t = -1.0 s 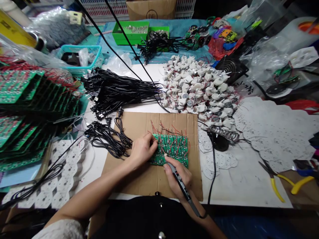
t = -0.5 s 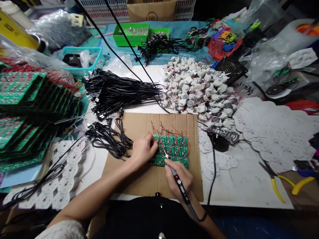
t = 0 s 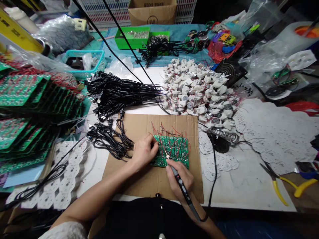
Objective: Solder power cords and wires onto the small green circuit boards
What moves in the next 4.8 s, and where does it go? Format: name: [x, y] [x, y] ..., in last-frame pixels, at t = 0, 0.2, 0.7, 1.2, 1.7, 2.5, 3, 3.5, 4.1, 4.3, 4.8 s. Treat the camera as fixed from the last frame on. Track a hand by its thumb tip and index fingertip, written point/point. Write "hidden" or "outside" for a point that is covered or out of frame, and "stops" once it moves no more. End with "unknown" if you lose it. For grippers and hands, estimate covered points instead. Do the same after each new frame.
grey soldering iron: [180, 184] [179, 183] [178, 182] [183, 183] [190, 183] [191, 177] [192, 178] [198, 181] [202, 189] [196, 188] [186, 183]
black power cord: hidden hidden hidden hidden hidden hidden [122, 95] [78, 97] [112, 151] stops
left hand: [155, 142]/[154, 145] [155, 142]/[154, 145] [155, 142]/[154, 145] [155, 142]/[154, 145] [154, 142]/[154, 144] [144, 111]/[146, 113] [149, 98]/[149, 100] [36, 59]/[59, 63] [172, 160]/[172, 161] [168, 162]/[172, 161] [165, 168]/[162, 169]
right hand: [170, 166]/[166, 161] [168, 165]/[164, 160] [168, 164]/[163, 158] [172, 166]/[170, 161] [179, 165]/[177, 159] [182, 166]/[181, 159] [183, 166]/[182, 159] [188, 166]/[188, 160] [189, 171]/[190, 164] [182, 169]/[184, 161] [171, 166]/[173, 156]

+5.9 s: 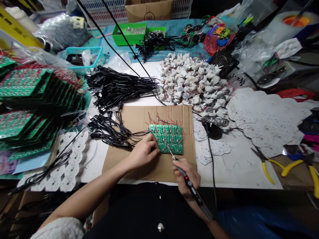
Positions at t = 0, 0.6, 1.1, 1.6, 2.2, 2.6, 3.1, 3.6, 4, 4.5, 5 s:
black power cord: [112, 135] [113, 135] [113, 135] [113, 135] [114, 135] [114, 135] [113, 135] [114, 137] [117, 141] hidden hidden
black power cord: hidden hidden hidden hidden hidden hidden hidden hidden hidden [122, 85] [117, 111]
left hand: [159, 149]/[157, 152] [157, 149]/[156, 151] [157, 149]/[156, 151] [157, 149]/[156, 152] [157, 148]/[156, 152] [157, 147]/[157, 151] [157, 148]/[156, 151] [157, 148]/[157, 151] [149, 108]/[150, 110] [149, 83]/[148, 85] unknown
right hand: [177, 170]/[173, 162] [179, 171]/[173, 168] [177, 171]/[172, 168] [178, 170]/[173, 166] [177, 169]/[172, 166] [177, 170]/[171, 166] [178, 171]/[172, 166] [178, 171]/[173, 166] [181, 171]/[177, 166] [181, 170]/[177, 165] [184, 169]/[180, 164]

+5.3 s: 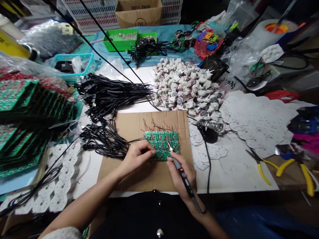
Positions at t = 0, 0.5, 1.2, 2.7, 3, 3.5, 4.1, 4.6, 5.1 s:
grey soldering iron: [183, 173] [174, 164] [174, 164] [185, 183] [183, 181] stops
right hand: [170, 162]/[170, 154] [160, 153]/[161, 144] [159, 153]/[161, 146] [174, 171]/[170, 166] [172, 169]/[168, 164] stops

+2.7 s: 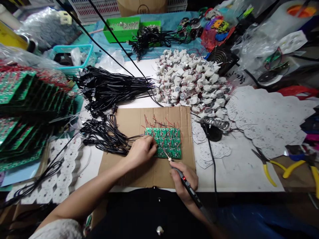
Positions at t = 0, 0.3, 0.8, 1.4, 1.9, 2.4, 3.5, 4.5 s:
grey soldering iron: [185, 181] [183, 179] [182, 180] [182, 179] [180, 178] [182, 179] [185, 177] [187, 175]
left hand: [154, 144]/[153, 147] [154, 144]/[153, 147] [153, 144]/[153, 147] [154, 144]/[153, 147] [154, 143]/[153, 146] [154, 143]/[154, 146] [154, 144]/[154, 147] [123, 85]/[122, 83]

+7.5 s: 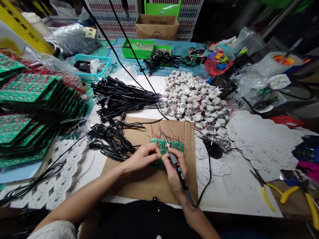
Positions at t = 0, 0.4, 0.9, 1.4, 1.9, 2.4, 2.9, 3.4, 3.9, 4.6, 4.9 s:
grey soldering iron: [178, 170] [180, 171] [180, 168] [178, 170] [181, 171] [184, 184] [182, 181] [182, 184] [183, 182] [181, 183] [186, 181]
left hand: [162, 154]/[157, 159] [164, 157]/[159, 159] [160, 155]/[158, 159] [163, 156]/[159, 158] [160, 147]/[158, 150] stops
right hand: [165, 156]/[167, 149] [166, 157]/[169, 149] [167, 155]/[169, 147] [165, 157]/[168, 148] [170, 157]/[172, 148] [175, 169]/[173, 162] [173, 168]/[171, 162] [172, 168]/[169, 162] [173, 167]/[171, 161] [171, 166]/[168, 161] [176, 167]/[174, 161]

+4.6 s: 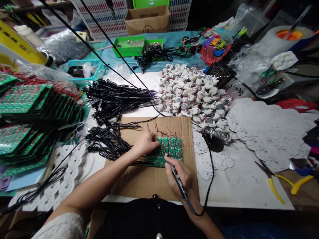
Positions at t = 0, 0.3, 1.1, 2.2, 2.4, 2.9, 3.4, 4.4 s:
grey soldering iron: [178, 180] [184, 178] [187, 180] [195, 197] [185, 190] [183, 185] [183, 188] [199, 208]
black power cord: [119, 125] [119, 125] [119, 126] [113, 145] stops
left hand: [157, 143]/[155, 145] [157, 143]/[155, 145] [158, 133]/[155, 134] [165, 170]/[163, 173] [165, 172]/[163, 174] [165, 175]/[163, 176] [165, 173]/[163, 176] [162, 165]/[162, 168]
right hand: [168, 164]/[164, 158] [173, 165]/[171, 158] [178, 165]/[175, 159] [182, 180]/[182, 171] [172, 175]/[173, 165] [172, 173]/[171, 163] [170, 174]/[170, 165] [186, 191]/[182, 185]

